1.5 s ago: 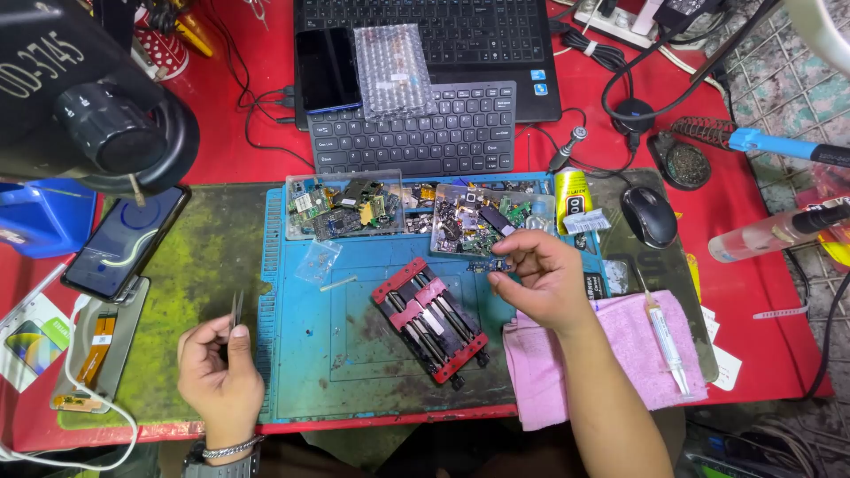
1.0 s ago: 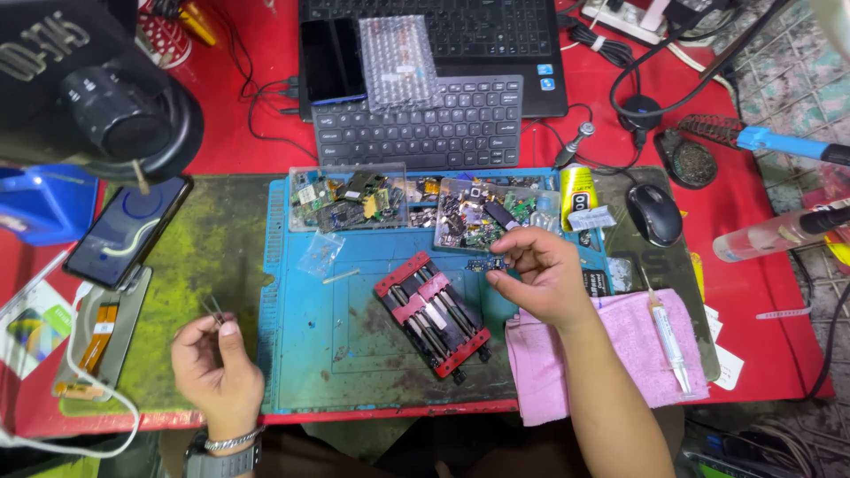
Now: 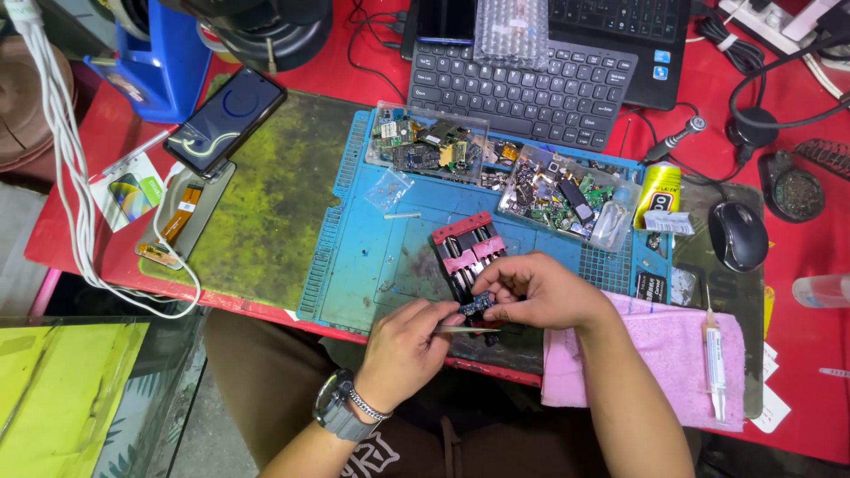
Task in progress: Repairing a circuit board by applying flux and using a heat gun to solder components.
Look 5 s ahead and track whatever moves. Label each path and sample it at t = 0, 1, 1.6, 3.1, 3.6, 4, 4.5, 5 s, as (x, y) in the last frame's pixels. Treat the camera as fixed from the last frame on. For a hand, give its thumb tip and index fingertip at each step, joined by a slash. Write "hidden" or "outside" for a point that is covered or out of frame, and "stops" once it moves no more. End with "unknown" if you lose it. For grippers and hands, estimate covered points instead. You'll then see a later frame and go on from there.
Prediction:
small blue circuit board: (477, 305) (455, 301) stops
metal tweezers: (462, 329) (453, 339) stops
right hand: (486, 316)/(474, 296) (501, 344)/(507, 332) (491, 357)/(498, 335) (501, 358)/(497, 360) (492, 348)/(499, 343) (509, 345)/(528, 318) (516, 341)/(549, 298) (523, 341)/(548, 301)

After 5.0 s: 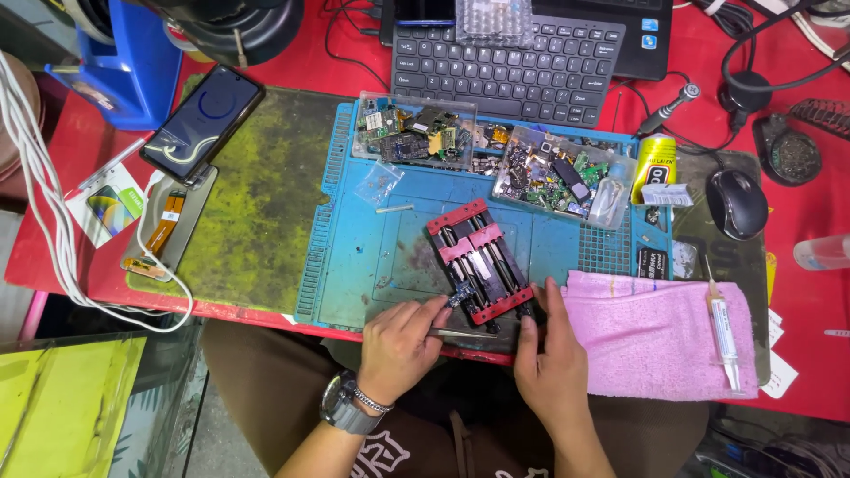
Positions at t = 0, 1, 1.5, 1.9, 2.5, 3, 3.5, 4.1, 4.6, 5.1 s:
right hand: (528, 324)/(551, 282) (502, 330)/(545, 282) (491, 337)/(541, 284) (499, 334)/(542, 284) (516, 328)/(542, 285) (496, 336)/(543, 283) (488, 340)/(543, 283) (498, 331)/(544, 284) (488, 340)/(541, 283) (488, 337)/(540, 286)

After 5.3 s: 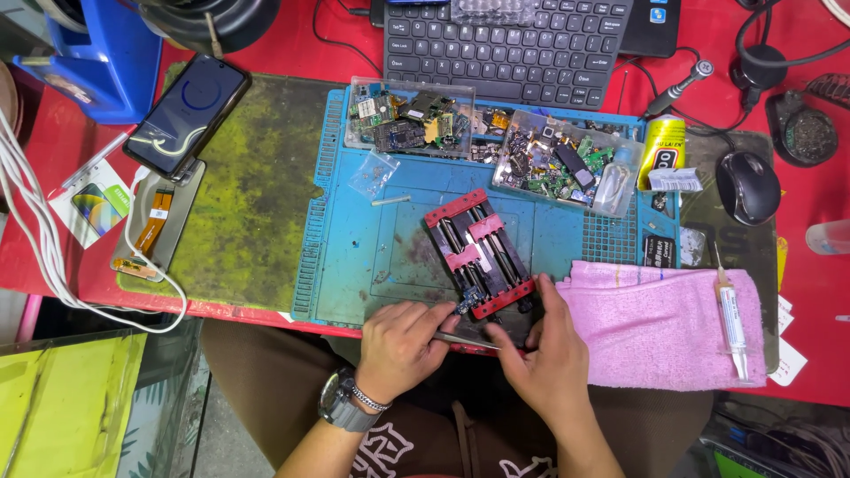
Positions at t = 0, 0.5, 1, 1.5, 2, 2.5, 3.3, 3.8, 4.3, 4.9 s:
right hand: (490, 331)/(544, 277) (496, 329)/(542, 279) (489, 332)/(541, 278) (503, 325)/(540, 280) (509, 323)/(543, 280) (503, 326)/(540, 280) (512, 322)/(539, 281) (512, 322)/(538, 281) (496, 327)/(535, 282) (512, 321)/(537, 280)

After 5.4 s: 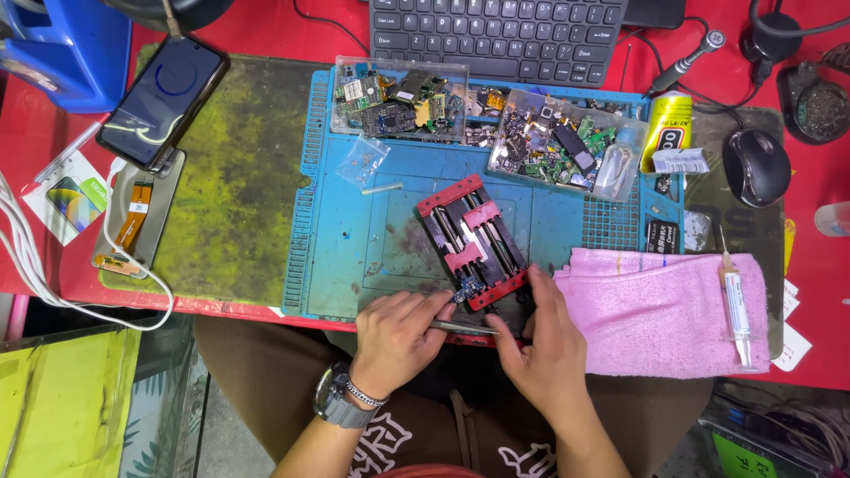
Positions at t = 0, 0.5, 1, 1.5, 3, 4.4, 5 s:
right hand: (491, 319)/(532, 270) (497, 316)/(534, 272) (501, 315)/(534, 272) (492, 318)/(530, 273) (509, 313)/(535, 272) (485, 316)/(510, 309) (492, 314)/(502, 312)

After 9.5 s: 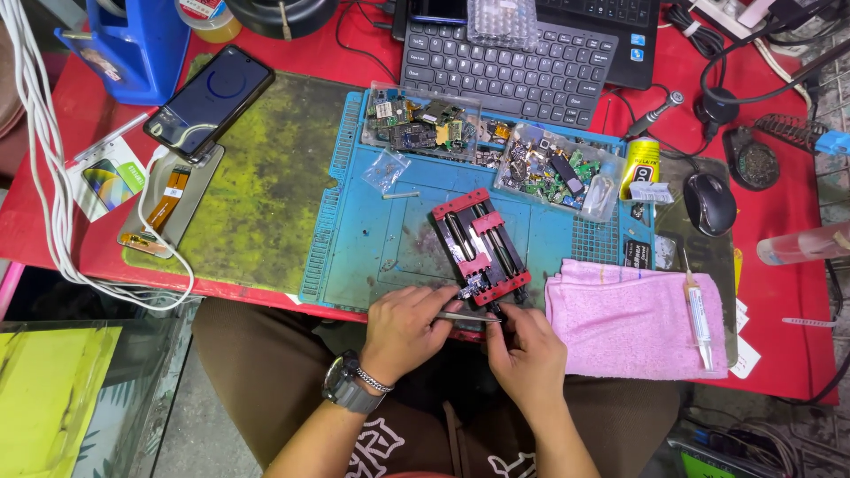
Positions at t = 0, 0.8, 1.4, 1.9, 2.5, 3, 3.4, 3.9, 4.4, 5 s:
metal tweezers: (464, 317) (466, 316) (464, 317) (407, 289) (358, 232) stops
flux syringe: (697, 319) (697, 319) (697, 319) (697, 319) (692, 321) (529, 362) (519, 363) (509, 363) (511, 363) (514, 357)
left hand: (452, 303)/(456, 290) (451, 300)/(459, 291) (451, 304)/(459, 290) (401, 303)/(412, 285) (339, 248)/(347, 233) (346, 246)/(351, 233) stops
right hand: (493, 320)/(501, 304) (491, 315)/(498, 329) (490, 315)/(498, 314) (492, 321)/(501, 308) (687, 337)/(704, 322) (530, 379)/(537, 359) (519, 375)/(524, 363) (510, 372)/(515, 361) (512, 373)/(518, 362) (512, 365)/(518, 356)

